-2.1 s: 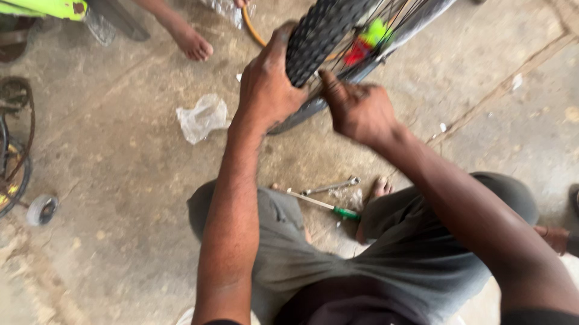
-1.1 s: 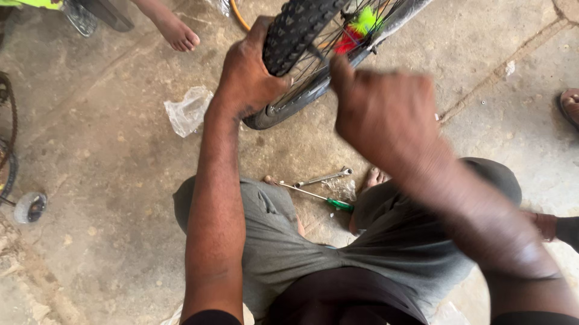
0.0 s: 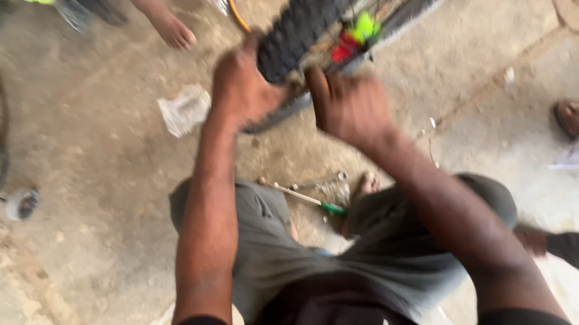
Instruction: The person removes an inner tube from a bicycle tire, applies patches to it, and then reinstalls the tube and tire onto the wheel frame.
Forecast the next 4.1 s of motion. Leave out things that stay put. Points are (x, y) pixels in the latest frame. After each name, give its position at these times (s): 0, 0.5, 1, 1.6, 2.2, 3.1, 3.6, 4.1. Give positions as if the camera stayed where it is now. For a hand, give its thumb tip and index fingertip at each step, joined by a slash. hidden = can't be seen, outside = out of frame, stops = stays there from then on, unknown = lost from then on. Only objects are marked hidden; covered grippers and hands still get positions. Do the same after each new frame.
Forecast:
bicycle wheel with knobby black tire: (321, 45) (342, 32) (355, 20) (375, 7) (376, 2) outside (374, 18) (373, 7)
metal tire lever: (306, 72) (312, 93) (316, 99) (324, 105) (328, 105) hidden hidden hidden
green-handled screwdriver: (313, 200) (313, 200) (299, 191) outside outside outside outside hidden
left hand: (298, 84)/(263, 46) (311, 78)/(273, 26) (310, 93)/(264, 38) (317, 93)/(274, 38) (318, 98)/(282, 52) (292, 76)/(271, 59) (306, 86)/(275, 59) (302, 79)/(276, 59)
right hand: (324, 87)/(317, 75) (307, 90)/(307, 78) (311, 208)/(310, 196) (472, 92)/(438, 75) outside (356, 63)/(354, 59) outside outside

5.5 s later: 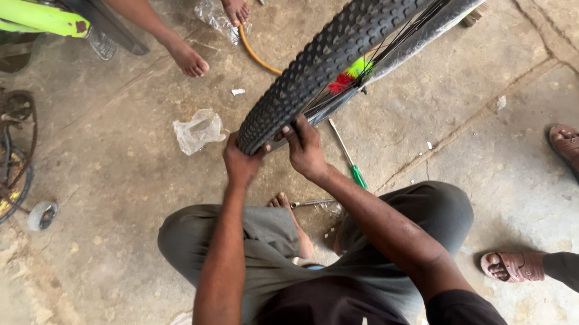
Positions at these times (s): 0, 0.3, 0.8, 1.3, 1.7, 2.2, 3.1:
bicycle wheel with knobby black tire: (335, 68) (330, 71) (333, 61) (331, 52) (331, 57) (293, 103) (380, 35)
metal tire lever: (282, 135) (381, 44) (358, 55) (352, 73) (348, 85) hidden hidden
left hand: (267, 144)/(249, 129) (280, 108)/(267, 82) (299, 82)/(272, 52) (302, 86)/(278, 64) (304, 78)/(282, 31) (324, 65)/(305, 32) (389, 42)/(350, 2)
right hand: (285, 125)/(282, 122) (363, 86)/(360, 85) (372, 66)/(370, 59) (311, 108)/(319, 120) (363, 101)/(355, 92) (343, 58)/(345, 53) (289, 145)/(290, 144)

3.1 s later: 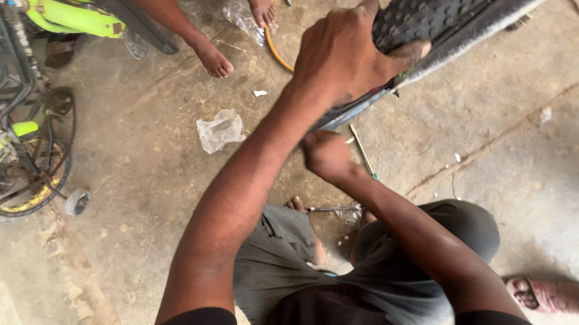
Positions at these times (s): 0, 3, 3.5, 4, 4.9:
bicycle wheel with knobby black tire: (416, 41) hidden (347, 105) (343, 94) (339, 87)
right hand: (309, 147)/(310, 146) (289, 145)/(290, 142) (318, 156)/(319, 159) (296, 125)/(291, 117) (324, 122)/(323, 118)

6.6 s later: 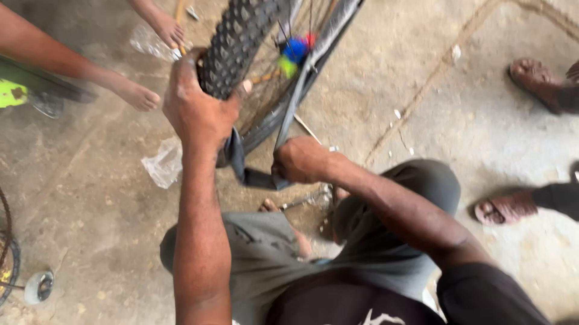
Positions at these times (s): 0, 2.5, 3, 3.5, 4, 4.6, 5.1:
bicycle wheel with knobby black tire: (267, 63) (264, 77) (239, 90) (198, 112) (240, 69) (254, 45) (270, 31)
gray rubber inner tube: (276, 167) (303, 90) (301, 111) (299, 127) (294, 151) (297, 131) (259, 110)
right hand: (277, 158)/(284, 158) (253, 131)/(264, 104) (244, 157)/(245, 140) (266, 135)/(264, 132) (242, 145)/(243, 141) (248, 139)/(251, 132) (231, 107)/(226, 90)

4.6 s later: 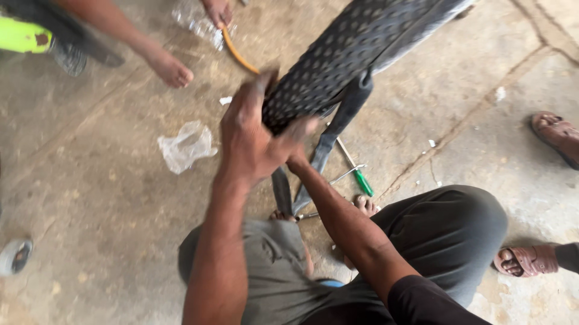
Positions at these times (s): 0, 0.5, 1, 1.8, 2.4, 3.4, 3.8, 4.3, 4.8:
bicycle wheel with knobby black tire: (348, 54) (353, 43) (286, 86) (276, 98) (273, 95) (281, 94) (283, 92) (279, 101) (284, 112)
gray rubber inner tube: (326, 144) (308, 118) (299, 128) (305, 130) (299, 130) (300, 130) (301, 128) (311, 130) (314, 131)
left hand: (315, 121)/(271, 63) (294, 126)/(257, 65) (257, 138)/(242, 120) (261, 141)/(245, 114) (261, 143)/(245, 113) (267, 149)/(247, 112) (235, 106)/(258, 95) (236, 104)/(254, 118) (244, 108)/(275, 107)
right hand: (274, 142)/(278, 136) (282, 109)/(278, 90) (273, 118)/(268, 116) (276, 120)/(274, 120) (272, 129)/(270, 119) (273, 120)/(269, 120) (271, 125)/(265, 122) (294, 126)/(293, 119) (313, 104)/(314, 96)

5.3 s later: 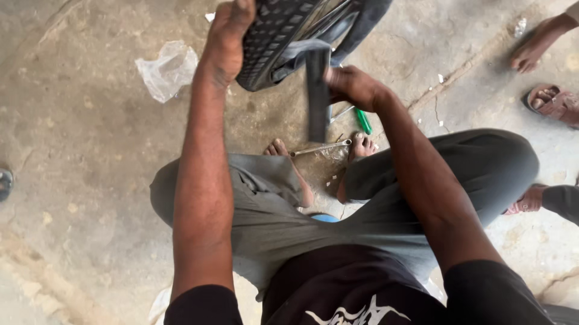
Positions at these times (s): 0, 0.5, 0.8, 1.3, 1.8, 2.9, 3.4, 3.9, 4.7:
bicycle wheel with knobby black tire: (285, 36) (300, 31) (293, 27) (306, 10) (284, 45) (281, 46) (290, 34) (301, 18) outside
gray rubber inner tube: (317, 90) (284, 101) (274, 131) (332, 113) (352, 92) (304, 121) (319, 97) (340, 62) (340, 62)
silver wrench: (321, 148) (321, 148) (321, 148) (321, 148) (321, 148) (321, 148) (321, 148) (307, 153) (391, 47)
left hand: (241, 19)/(242, 42) (238, 36)/(250, 51) (227, 33)/(234, 49) (226, 18)/(258, 16) (225, 31)/(261, 39) (286, 34)/(253, 35) unknown
right hand: (331, 77)/(330, 80) (293, 95)/(291, 86) (359, 104)/(357, 94) (327, 95)/(336, 49) (357, 56)/(355, 54) (277, 98)/(280, 87) unknown

